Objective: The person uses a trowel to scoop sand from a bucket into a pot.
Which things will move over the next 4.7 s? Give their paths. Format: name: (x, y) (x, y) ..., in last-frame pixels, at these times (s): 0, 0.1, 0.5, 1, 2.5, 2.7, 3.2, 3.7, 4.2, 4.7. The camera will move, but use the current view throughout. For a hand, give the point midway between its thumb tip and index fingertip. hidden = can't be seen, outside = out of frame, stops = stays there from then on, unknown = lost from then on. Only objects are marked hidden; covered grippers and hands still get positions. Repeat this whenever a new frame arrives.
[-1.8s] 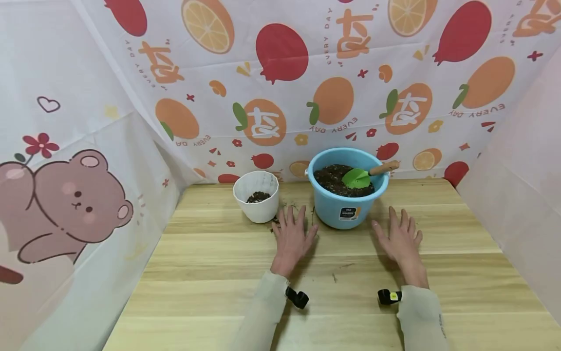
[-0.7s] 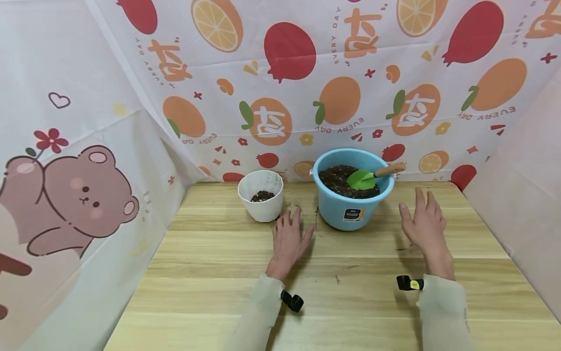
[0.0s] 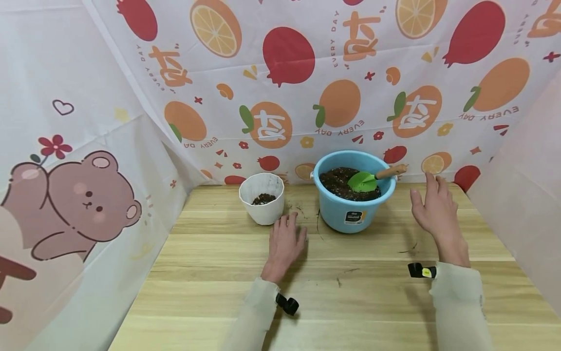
left hand: (286, 221) (285, 221) (277, 223) (259, 223) (224, 210) (223, 208) (222, 204) (226, 201) stops
right hand: (408, 180) (408, 178) (403, 169) (393, 165) (380, 170) (380, 170) (375, 169) (369, 173) (363, 175) (361, 177)

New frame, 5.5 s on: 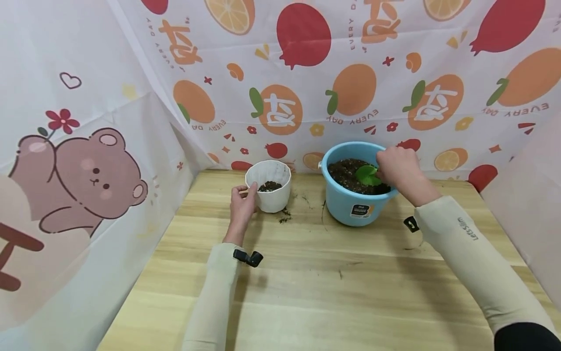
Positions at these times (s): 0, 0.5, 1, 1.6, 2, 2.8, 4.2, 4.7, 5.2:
green trowel with wooden handle: (375, 174) (380, 166) (385, 151) (384, 154) (383, 155) stops
right hand: (368, 173) (376, 161) (382, 150) (381, 151) (380, 154) (377, 158) (376, 160) (380, 159) (381, 156)

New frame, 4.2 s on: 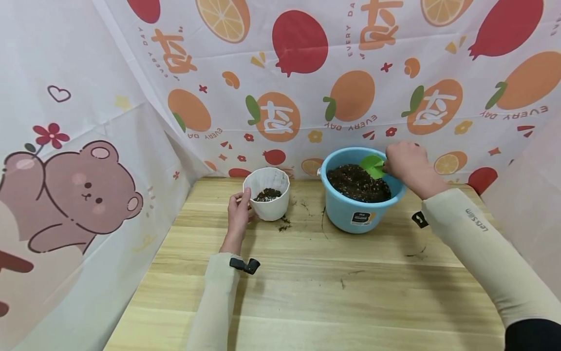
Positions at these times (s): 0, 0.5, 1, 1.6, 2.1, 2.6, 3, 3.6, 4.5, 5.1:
green trowel with wooden handle: (380, 166) (379, 166) (382, 164) (381, 165) (379, 166) (376, 166) (376, 167) (373, 170) (370, 174) (370, 175)
right hand: (376, 166) (380, 165) (381, 162) (379, 160) (375, 163) (374, 164) (373, 168) (370, 169) (367, 173) (367, 175)

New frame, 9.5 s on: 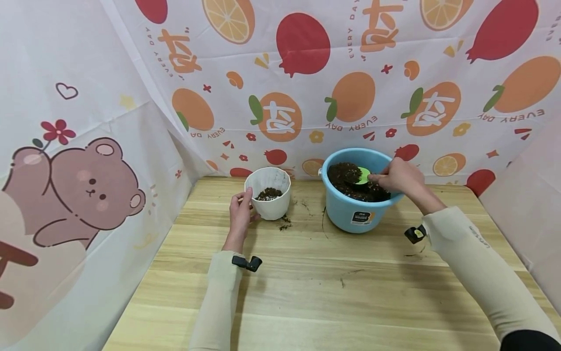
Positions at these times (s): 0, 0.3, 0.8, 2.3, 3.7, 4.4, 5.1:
green trowel with wooden handle: (367, 177) (368, 176) (370, 174) (354, 166) (314, 165) (298, 167) (289, 175)
right hand: (362, 183) (362, 183) (365, 181) (355, 172) (313, 169) (296, 171) (285, 177)

